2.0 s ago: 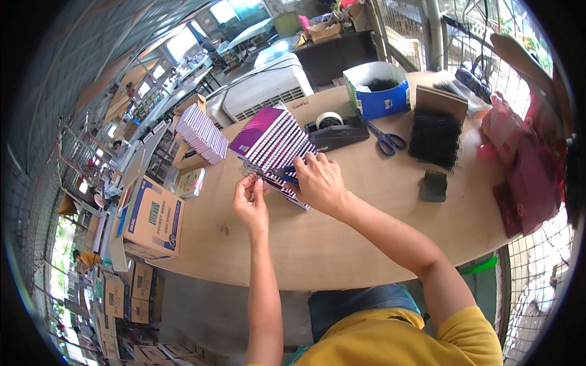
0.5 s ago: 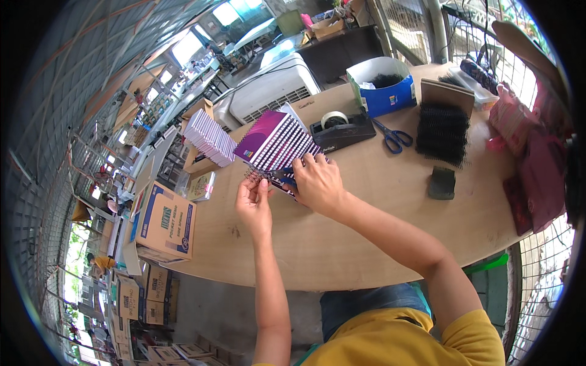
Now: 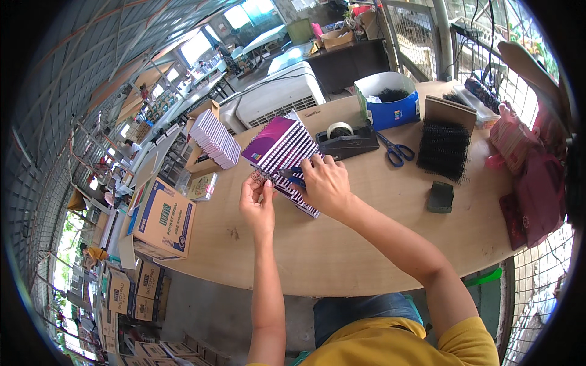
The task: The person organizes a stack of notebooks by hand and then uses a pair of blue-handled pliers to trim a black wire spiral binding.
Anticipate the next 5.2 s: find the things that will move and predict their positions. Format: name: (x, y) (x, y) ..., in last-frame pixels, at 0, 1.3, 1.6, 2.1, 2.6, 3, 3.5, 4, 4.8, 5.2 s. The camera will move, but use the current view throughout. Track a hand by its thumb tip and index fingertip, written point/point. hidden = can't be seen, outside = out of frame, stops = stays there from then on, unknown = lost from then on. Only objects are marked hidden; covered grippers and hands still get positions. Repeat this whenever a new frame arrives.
blue-handled pliers: (290, 175) (281, 170) (278, 170) (339, 166) (375, 188) (362, 187) (291, 178) (296, 192) (296, 184) (299, 195)
bunch of black wire clippings: (258, 179) (258, 182) (258, 182) (267, 192) (382, 75) hidden hidden hidden hidden hidden
left hand: (266, 181)/(263, 176) (265, 178)/(257, 166) (263, 178)/(257, 167) (268, 194)/(263, 185) (385, 78)/(366, 71) (259, 122)/(257, 111) (268, 139)/(267, 126) stops
right hand: (295, 186)/(310, 169) (289, 181)/(301, 163) (286, 182)/(300, 167) (328, 176)/(337, 177) (379, 179)/(364, 186) (358, 186)/(356, 175) (294, 191)/(301, 168) (292, 182)/(294, 190) (294, 197)/(306, 178) (293, 189)/(300, 194)

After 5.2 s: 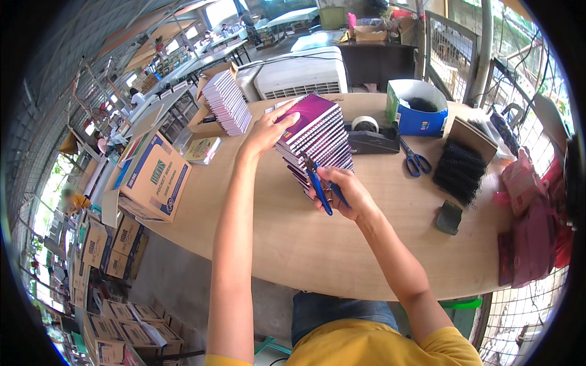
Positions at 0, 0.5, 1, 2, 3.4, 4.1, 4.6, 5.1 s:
blue-handled pliers: (320, 183) (323, 184) (323, 179) (329, 181) (326, 180) (326, 181) (332, 184) (325, 184)
right hand: (316, 175)/(319, 181) (318, 181)/(323, 182) (318, 182)/(328, 181) (320, 186)/(331, 181) (321, 188)/(335, 176) (322, 188)/(334, 179) (324, 196)/(340, 181) (321, 195)/(334, 180)

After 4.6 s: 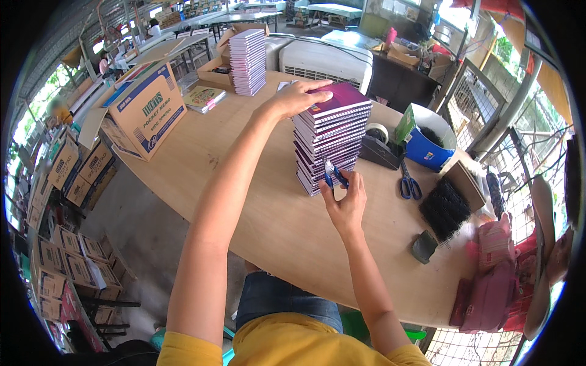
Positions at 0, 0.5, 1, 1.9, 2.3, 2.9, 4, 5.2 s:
blue-handled pliers: (333, 175) (326, 172) (326, 172) (320, 174) (331, 180) (337, 183) (385, 199) (380, 207)
left hand: (331, 97)/(330, 85) (327, 94)/(326, 83) (324, 90)/(325, 81) (324, 91)/(326, 82) (329, 94)/(326, 83) (336, 96)/(333, 82) (334, 84)/(336, 81) (328, 89)/(338, 82)
right hand: (322, 184)/(342, 175) (319, 183)/(336, 172) (321, 178)/(331, 177) (315, 182)/(329, 177) (322, 182)/(334, 180) (326, 183)/(336, 181) (394, 186)/(380, 190) (390, 197)/(373, 197)

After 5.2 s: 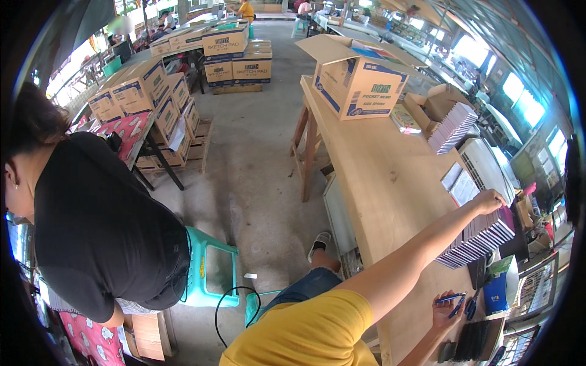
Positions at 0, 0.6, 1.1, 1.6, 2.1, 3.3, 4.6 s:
blue-handled pliers: (453, 303) (446, 286) (448, 261) (441, 264) (446, 258) (441, 261) (442, 263)
left hand: (499, 205)/(505, 205) (495, 205)/(500, 206) (492, 195)/(496, 196) stops
right hand: (464, 301)/(455, 293) (443, 284)/(451, 282) (439, 264)/(453, 264) (448, 259)/(443, 259) (443, 260)/(450, 260) (442, 263)/(439, 264) (439, 264)/(443, 265)

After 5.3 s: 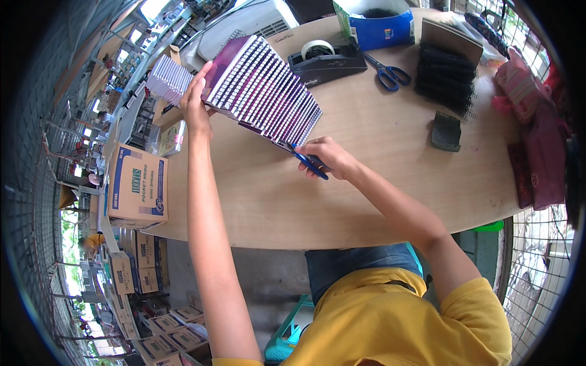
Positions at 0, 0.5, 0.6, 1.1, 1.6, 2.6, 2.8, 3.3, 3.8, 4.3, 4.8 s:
blue-handled pliers: (307, 160) (301, 149) (311, 161) (307, 155) (307, 152) (311, 152) (309, 155) (314, 156) (311, 149) (308, 156) (311, 154)
right hand: (299, 151)/(302, 156) (302, 152)/(307, 147) (302, 150)/(306, 153) (305, 156)/(307, 154) (308, 159)/(313, 144) (313, 162)/(321, 149) (312, 165)/(319, 152) (317, 164)/(324, 151) (313, 155)/(322, 150) (313, 165)/(318, 154) (314, 158)/(323, 151)

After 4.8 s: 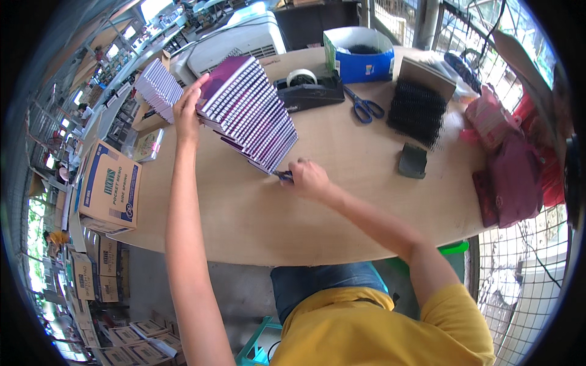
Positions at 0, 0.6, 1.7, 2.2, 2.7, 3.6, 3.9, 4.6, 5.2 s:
stack of purple spiral notebooks: (246, 112) (246, 112) (242, 119) (242, 125) (261, 128) (250, 125) (249, 124) stops
blue-handled pliers: (285, 176) (297, 174) (445, 191) stops
left hand: (197, 87)/(206, 76) (198, 87)/(207, 77) (222, 131)/(223, 123) (229, 157)/(246, 151) (293, 179)/(285, 175) (242, 159)/(260, 151) (192, 155)/(202, 147) (224, 136)/(209, 122) unknown
right hand: (287, 179)/(296, 174) (285, 171)/(293, 173) (355, 183)/(363, 163) (272, 134)/(283, 133) (297, 95)/(276, 111) (276, 105)/(263, 117) (297, 75)/(285, 82) (291, 82)/(283, 82) (298, 129)/(311, 121)

